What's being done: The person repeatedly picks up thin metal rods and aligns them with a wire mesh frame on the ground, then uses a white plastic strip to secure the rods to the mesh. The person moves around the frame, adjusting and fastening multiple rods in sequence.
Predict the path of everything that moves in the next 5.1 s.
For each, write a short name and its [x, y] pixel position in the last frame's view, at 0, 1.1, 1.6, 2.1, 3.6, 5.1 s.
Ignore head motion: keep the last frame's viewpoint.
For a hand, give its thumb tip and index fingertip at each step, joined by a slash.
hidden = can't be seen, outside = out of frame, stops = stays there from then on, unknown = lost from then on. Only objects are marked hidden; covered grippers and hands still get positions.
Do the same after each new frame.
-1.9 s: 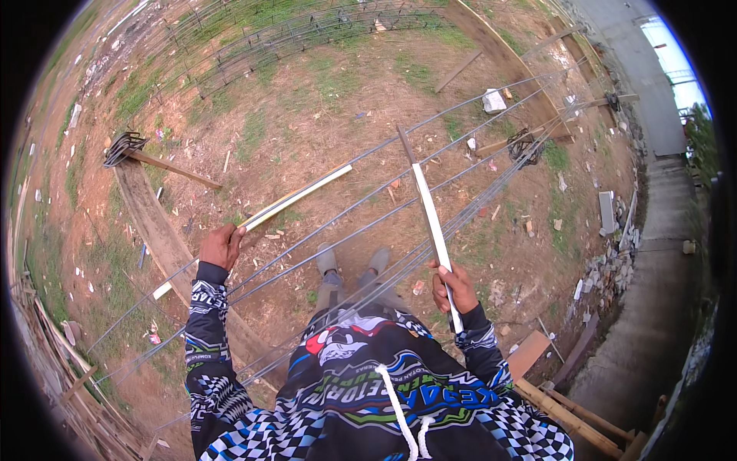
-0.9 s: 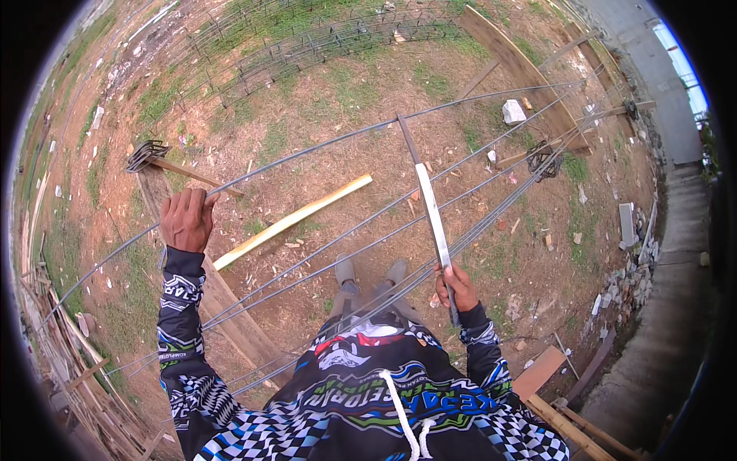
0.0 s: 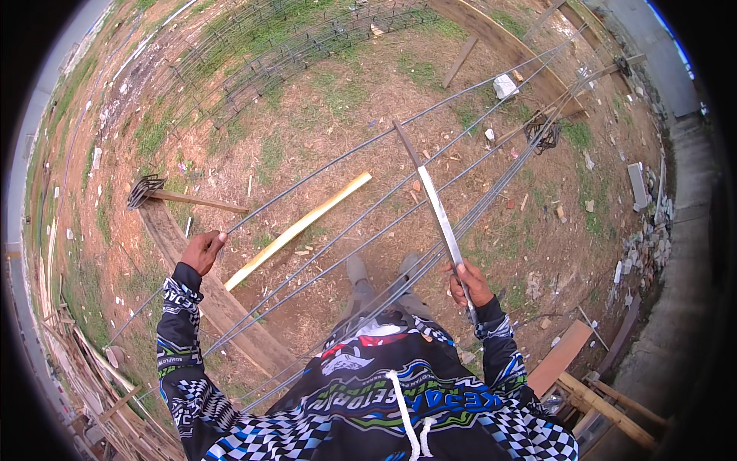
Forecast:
metal rebar bending tool: [442, 219] [434, 200] [434, 209] [430, 203] [526, 139] [615, 141]
thin steel rebar rod: [320, 172] [320, 142] [320, 163] [324, 169] [459, 68] [552, 49]
left hand: [225, 234]/[213, 249] [200, 222]/[185, 240] [223, 253]/[213, 271] [229, 244]/[224, 250] [379, 118]/[369, 126] [553, 56]/[548, 48]
right hand: [461, 266]/[447, 270] [450, 249]/[436, 254] [452, 251]/[442, 260] [450, 269]/[459, 271] [542, 187]/[540, 192] [616, 152]/[614, 157]

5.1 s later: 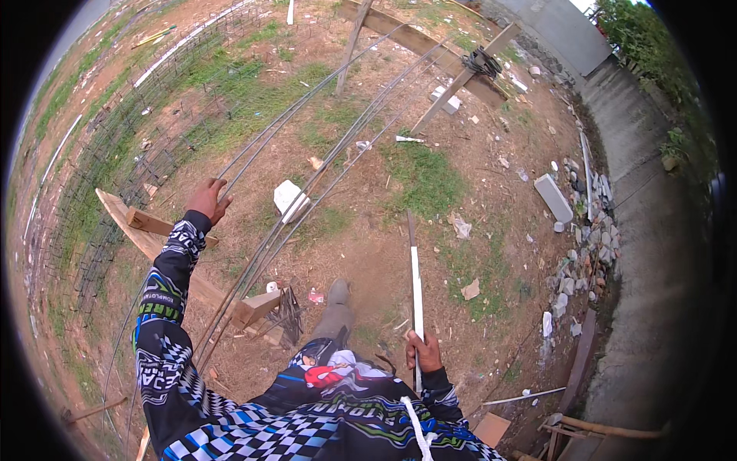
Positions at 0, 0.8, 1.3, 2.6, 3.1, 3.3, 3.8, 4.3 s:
metal rebar bending tool: [417, 297] [468, 135] [449, 74] [457, 36] [455, 37] [452, 37] [447, 45] [453, 48]
thin steel rebar rod: [190, 219] [297, 104] [338, 71] [359, 53] stops
thin steel rebar rod: hidden hidden hidden [365, 94] [369, 94] [370, 93] [365, 95] [346, 103]
left hand: [231, 199]/[226, 183] [328, 90]/[317, 77] [358, 63]/[353, 61] [374, 81]/[372, 84] [375, 82]/[372, 86] [374, 82]/[372, 86] [370, 85]/[367, 89] [351, 88]/[348, 94]
right hand: [411, 333]/[410, 339] [474, 156]/[475, 164] [455, 87]/[456, 92] [475, 34]/[478, 40] [468, 36]/[471, 43] [465, 37]/[468, 44] [455, 47]/[458, 54] [471, 51]/[473, 58]

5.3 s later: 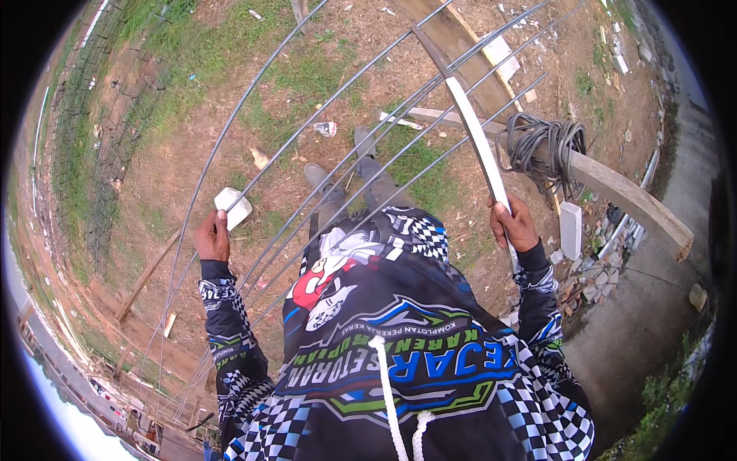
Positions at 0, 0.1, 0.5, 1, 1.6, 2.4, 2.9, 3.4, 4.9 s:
metal rebar bending tool: [479, 138] [474, 136] [483, 121] [485, 82] [510, 74] [468, 76] [463, 94] [454, 120] [537, 63]
thin steel rebar rod: [228, 212] [228, 212] [230, 195] [217, 182] [173, 209] [149, 224] [152, 218] [254, 151] [159, 230]
left hand: [223, 211]/[221, 225] [231, 211]/[226, 221] [230, 195]/[222, 214] [215, 181]/[210, 199] [169, 212]/[164, 234] [146, 226]/[147, 251] [150, 224]/[147, 245] [261, 149]/[252, 159] [141, 281]/[145, 299]
right hand: [495, 204]/[490, 206] [493, 196]/[487, 199] [498, 183]/[492, 193] [505, 142]/[498, 158] [547, 147]/[539, 159] [495, 158]/[484, 172] [485, 171]/[476, 185] [472, 169]/[473, 183] [569, 160]/[555, 171]

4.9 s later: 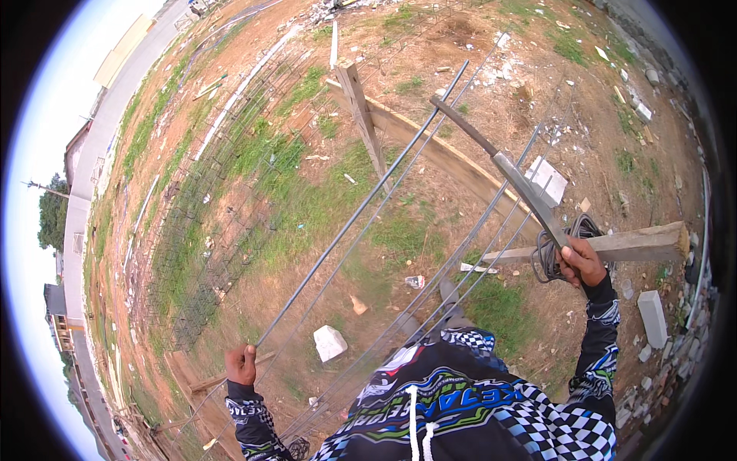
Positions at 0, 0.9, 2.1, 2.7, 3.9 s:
metal rebar bending tool: [522, 187] [484, 209] [467, 202] [404, 274] [352, 275]
thin steel rebar rod: [276, 320] [259, 305] [285, 306] [261, 313] [229, 302]
left hand: [252, 345]/[247, 361] [232, 338]/[231, 354] [265, 328]/[262, 342] [249, 326]/[250, 338] [219, 321]/[222, 334]
right hand: [565, 247]/[562, 262] [510, 273]/[506, 288] [498, 275]/[495, 288] [456, 327]/[464, 335] [391, 348]/[391, 353]

